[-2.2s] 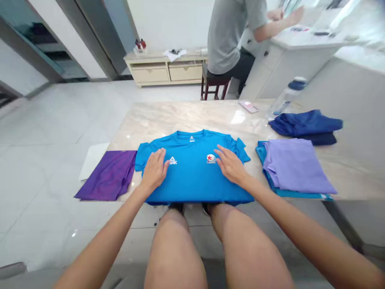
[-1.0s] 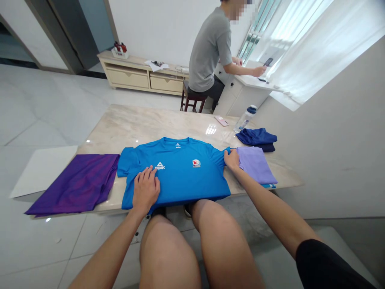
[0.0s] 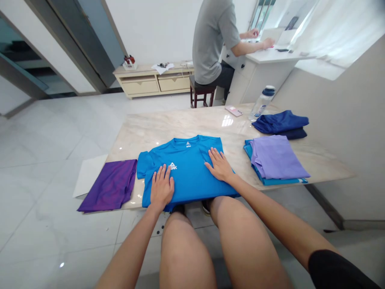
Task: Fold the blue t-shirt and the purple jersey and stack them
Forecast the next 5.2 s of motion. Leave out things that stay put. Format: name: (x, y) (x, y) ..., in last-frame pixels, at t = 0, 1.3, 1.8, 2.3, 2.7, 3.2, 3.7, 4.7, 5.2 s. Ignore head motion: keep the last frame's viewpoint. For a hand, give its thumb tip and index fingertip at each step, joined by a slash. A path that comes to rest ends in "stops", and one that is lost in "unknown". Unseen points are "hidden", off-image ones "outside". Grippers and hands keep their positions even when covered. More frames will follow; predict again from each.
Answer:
blue t-shirt with white logos: (188, 172) (199, 174) (200, 173) (202, 172) (202, 172) (203, 174) (202, 174) (195, 162) (193, 157)
left hand: (172, 178)/(170, 167) (146, 168)/(146, 170) (149, 159)/(148, 158) (175, 169)/(177, 162) (183, 176)/(183, 173) (184, 162)/(185, 158) (182, 154)/(181, 155) (160, 128)/(156, 125) (152, 146)/(153, 145)
right hand: (206, 164)/(208, 151) (217, 164)/(217, 152) (218, 163)/(218, 152) (218, 164)/(217, 153) (224, 167)/(222, 167) (220, 158)/(216, 156) (217, 150)/(217, 150) (212, 114)/(214, 112) (223, 137)/(220, 138)

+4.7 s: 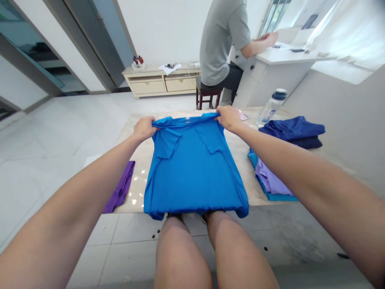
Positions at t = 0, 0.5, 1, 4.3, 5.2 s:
blue t-shirt with white logos: (194, 167) (191, 162) (191, 166) (187, 184) (182, 182)
left hand: (159, 130)/(155, 127) (148, 149)/(150, 148) (150, 189)/(154, 191) (172, 209)/(170, 216) (151, 178)/(152, 178)
right hand: (215, 117)/(217, 115) (225, 142)/(221, 143) (243, 174)/(240, 177) (193, 147)/(196, 149) (197, 163)/(197, 165)

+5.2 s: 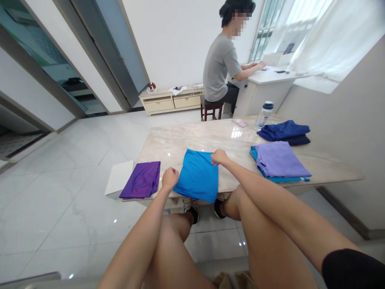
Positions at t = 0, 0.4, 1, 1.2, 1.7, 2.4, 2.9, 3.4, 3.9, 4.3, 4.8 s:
blue t-shirt with white logos: (199, 175) (200, 176) (199, 155) (202, 152) (209, 171) (207, 175) (349, 155) (307, 130) (284, 163) stops
left hand: (175, 171)/(175, 172) (192, 166)/(188, 167) (189, 153)/(186, 154) (190, 148)/(183, 152) (191, 161)/(183, 165) (181, 173)/(179, 175) (202, 171)/(199, 174) (195, 175)/(191, 178) (213, 166)/(207, 167) (209, 214)/(199, 196) (213, 253)/(190, 229)
right hand: (210, 158)/(210, 160) (210, 173)/(215, 172) (219, 140)/(222, 145) (225, 135)/(228, 139) (224, 148)/(226, 148) (217, 163)/(224, 163) (364, 125)/outside (352, 128)/(342, 134) (313, 212)/(300, 216) (265, 243)/(273, 218) (263, 241)/(284, 222)

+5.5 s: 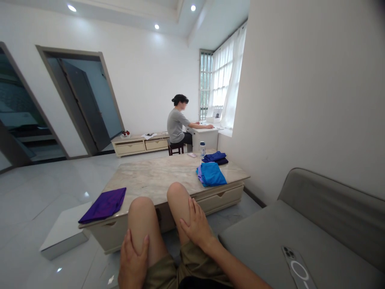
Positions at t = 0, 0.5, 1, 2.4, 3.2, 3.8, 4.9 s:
left hand: (144, 234)/(128, 230) (146, 236)/(132, 230) (160, 248)/(155, 229) (155, 255)/(153, 234) stops
right hand: (183, 219)/(189, 199) (186, 216)/(193, 197) (188, 214)/(196, 197) (187, 217)/(192, 201) (190, 214)/(195, 199) stops

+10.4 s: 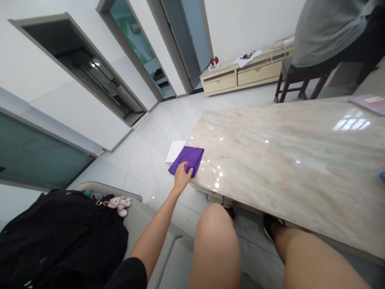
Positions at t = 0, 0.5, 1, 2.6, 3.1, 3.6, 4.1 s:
purple jersey with pink striped sleeves: (188, 160) (188, 160) (175, 148) (225, 155) (258, 163) (262, 119) (266, 160)
left hand: (191, 169)/(189, 164) (185, 164)/(185, 164) (148, 117)/(150, 117) (20, 65)/(29, 70) (183, 128)/(178, 131) (234, 185)/(235, 190) (225, 162)/(226, 162)

